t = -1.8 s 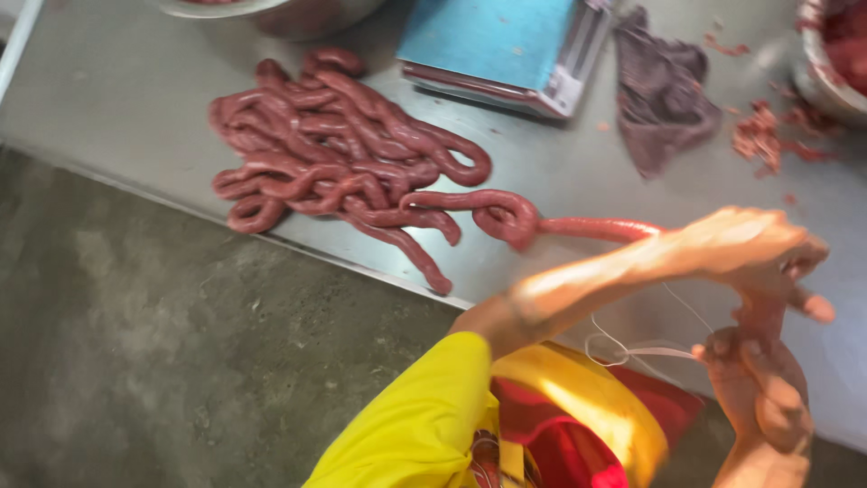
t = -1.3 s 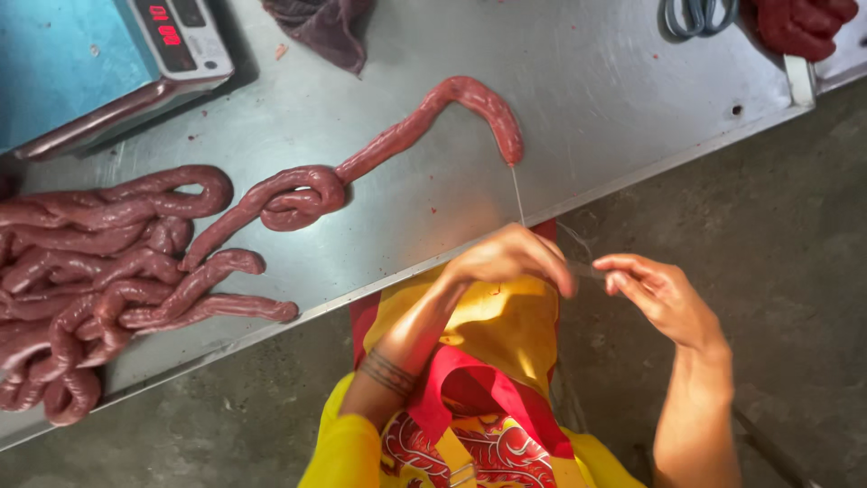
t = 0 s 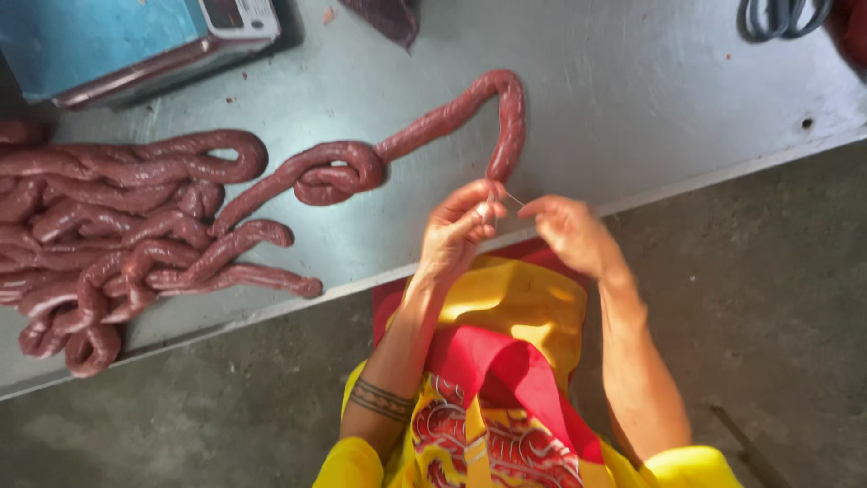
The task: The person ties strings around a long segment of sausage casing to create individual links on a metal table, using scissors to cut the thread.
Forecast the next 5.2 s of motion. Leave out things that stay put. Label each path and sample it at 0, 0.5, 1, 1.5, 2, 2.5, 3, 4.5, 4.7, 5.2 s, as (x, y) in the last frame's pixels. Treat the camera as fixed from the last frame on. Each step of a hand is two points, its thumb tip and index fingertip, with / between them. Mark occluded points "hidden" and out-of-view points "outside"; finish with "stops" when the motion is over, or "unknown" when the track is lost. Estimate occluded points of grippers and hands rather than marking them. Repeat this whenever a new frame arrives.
long raw sausage strand: (393, 146) (389, 141) (396, 146) (385, 158) (385, 101) (390, 101) (355, 124) (366, 128) (364, 128) (372, 159)
thin white string: (512, 199) (493, 192) (616, 221) (651, 174) (651, 174) (651, 174) (651, 174) hidden hidden hidden
left hand: (501, 223)/(505, 218) (480, 194)/(478, 168) (521, 175)/(516, 176) (328, 239)/(334, 212) (83, 267)/(69, 247) (531, 104)/(504, 31) (458, 104)/(433, 88) (614, 157)/(609, 151) (612, 165)/(599, 153) (522, 176)/(511, 175)
right hand: (538, 223)/(521, 218) (535, 218)/(519, 214) (720, 236)/(712, 242) (512, 159)/(568, 116) (649, 53)/(654, 22) (659, 98)/(657, 99) (672, 94)/(666, 85) (606, 161)/(601, 150) (619, 169)/(618, 163) (663, 199)/(663, 191)

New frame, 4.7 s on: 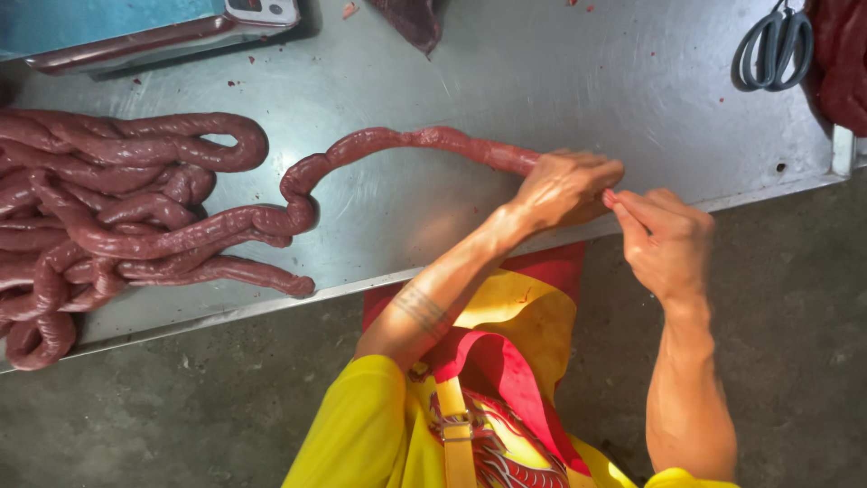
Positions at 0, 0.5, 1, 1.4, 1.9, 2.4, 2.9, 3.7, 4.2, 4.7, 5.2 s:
long raw sausage strand: (377, 140) (381, 168) (351, 184) (362, 219) (342, 262) (371, 246) (398, 229) (373, 232) (376, 215) (369, 236) (365, 222)
thin white string: hidden hidden (656, 253) (637, 229) (618, 206) (650, 195) (684, 183) (612, 159) (601, 289) (605, 195) (581, 286)
left hand: (609, 198)/(598, 185) (520, 199)/(509, 197) (459, 201)/(446, 180) (357, 240)/(328, 220) (398, 212)/(395, 191) (449, 208)/(435, 165) (605, 170)/(616, 138) (577, 153)/(600, 101) (569, 147)/(602, 139) (550, 155)/(578, 96) (537, 135)/(576, 124)
right hand: (620, 204)/(620, 199) (661, 238)/(662, 230) (717, 254)/(720, 242) (648, 186)/(648, 177) (393, 199)/(387, 153) (637, 161)/(660, 123) (715, 227)/(778, 201) (625, 174)/(652, 134) (657, 414)/(651, 402) (619, 189)/(647, 153) (649, 430)/(639, 421)

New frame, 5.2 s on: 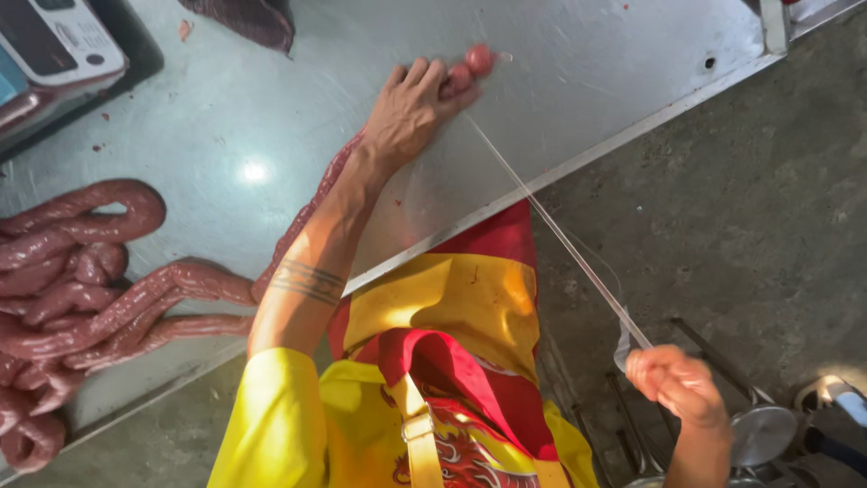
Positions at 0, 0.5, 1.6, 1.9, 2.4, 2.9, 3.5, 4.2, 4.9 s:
long raw sausage strand: (282, 252) (288, 272) (288, 278) (289, 281) (272, 292) (287, 280) (244, 306) (293, 235) (301, 231)
thin white string: (553, 226) (520, 130) (525, 162) (519, 253) (585, 163) (442, 239) (441, 226) (589, 236) (638, 144)
left hand: (433, 98)/(469, 73) (435, 127)/(425, 56) (411, 138)/(392, 87) (405, 125)/(393, 105) (390, 186)/(389, 135) (383, 153)/(373, 129) (344, 240)/(317, 197) (410, 154)/(433, 133) (407, 161)/(416, 108)
right hand: (647, 354)/(636, 348) (545, 105)/(585, 40) (428, 127)/(423, 111) (610, 340)/(597, 326) (758, 224)/(779, 196) (530, 331)/(525, 281) (503, 207)/(530, 159) (743, 374)/(734, 361) (805, 164)/(821, 142)

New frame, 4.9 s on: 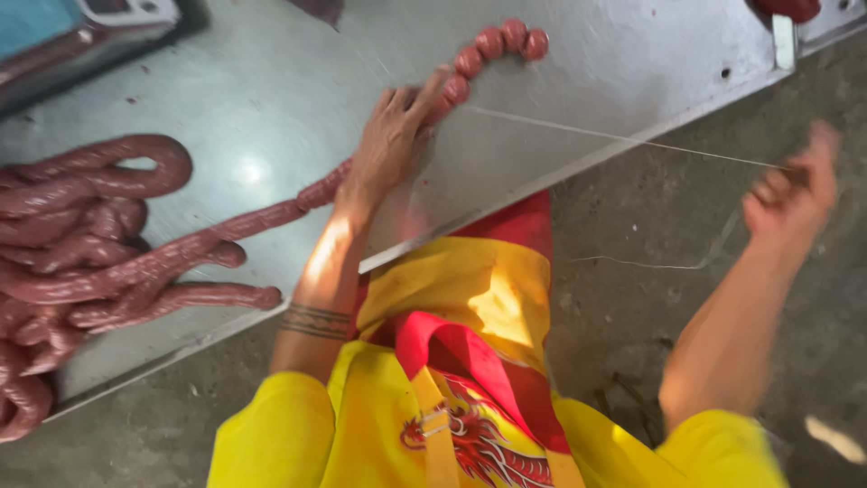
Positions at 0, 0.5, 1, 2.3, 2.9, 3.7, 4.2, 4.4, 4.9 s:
thin white string: (639, 142) (490, 196) (548, 247) (575, 205) (514, 166) (514, 166) (573, 205) (606, 209) (600, 186)
left hand: (428, 136)/(444, 81) (414, 109)/(406, 83) (425, 140)/(447, 127) (418, 89)/(421, 91) (452, 74)/(430, 64) (440, 88)/(436, 102) (438, 117)/(436, 114) (443, 121)/(440, 118) (442, 138)/(439, 136)
right hand: (786, 169)/(799, 152) (576, 287)/(565, 240) (711, 324)/(700, 324) (707, 317)/(693, 317) (719, 306)/(711, 278) (613, 224)/(623, 209) (650, 252)/(661, 233) (755, 326)/(774, 301) (480, 193)/(469, 141)

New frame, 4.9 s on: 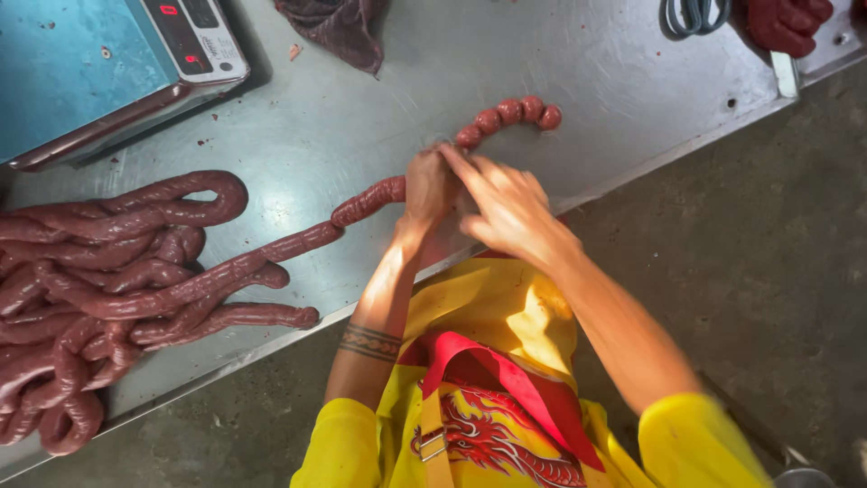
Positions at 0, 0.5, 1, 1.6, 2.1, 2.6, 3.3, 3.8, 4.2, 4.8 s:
long raw sausage strand: (352, 210) (340, 207) (346, 208) (344, 210) (337, 198) (337, 210) (349, 196) (339, 198) (344, 202) (351, 196)
thin white string: (617, 208) (609, 186) (601, 247) (519, 184) (519, 184) (565, 241) (548, 168) (568, 284) (570, 274) (556, 155)
left hand: (464, 162)/(460, 160) (465, 170)/(463, 166) (464, 168)/(461, 164) (429, 184)/(414, 148) (410, 159)/(403, 139) (451, 145)/(470, 122) (451, 124)/(434, 88) (443, 148)/(471, 131) (446, 156)/(464, 147) (455, 143)/(448, 136)
right hand: (500, 213)/(489, 164) (749, 220)/(773, 199) (696, 340)/(679, 329) (542, 149)/(562, 101) (415, 188)/(412, 144) (647, 351)/(659, 321) (448, 178)/(436, 123) (712, 438)/(708, 431) (699, 377)/(691, 367) (706, 163)/(724, 116)

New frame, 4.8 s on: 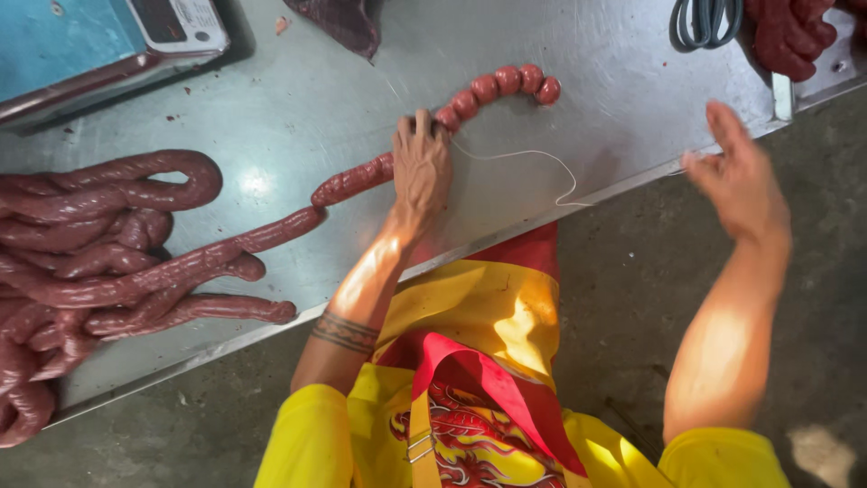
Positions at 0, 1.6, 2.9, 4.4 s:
long raw sausage strand: (333, 190) (324, 179) (326, 187) (304, 193)
thin white string: (545, 155) (545, 155) (522, 199) (545, 225)
left hand: (445, 141)/(439, 133) (440, 161)/(440, 152) (434, 125)/(413, 110) (418, 122)/(436, 130)
right hand: (694, 177)/(715, 130) (617, 110)/(633, 101) (463, 238)/(450, 202) (668, 384)/(659, 373)

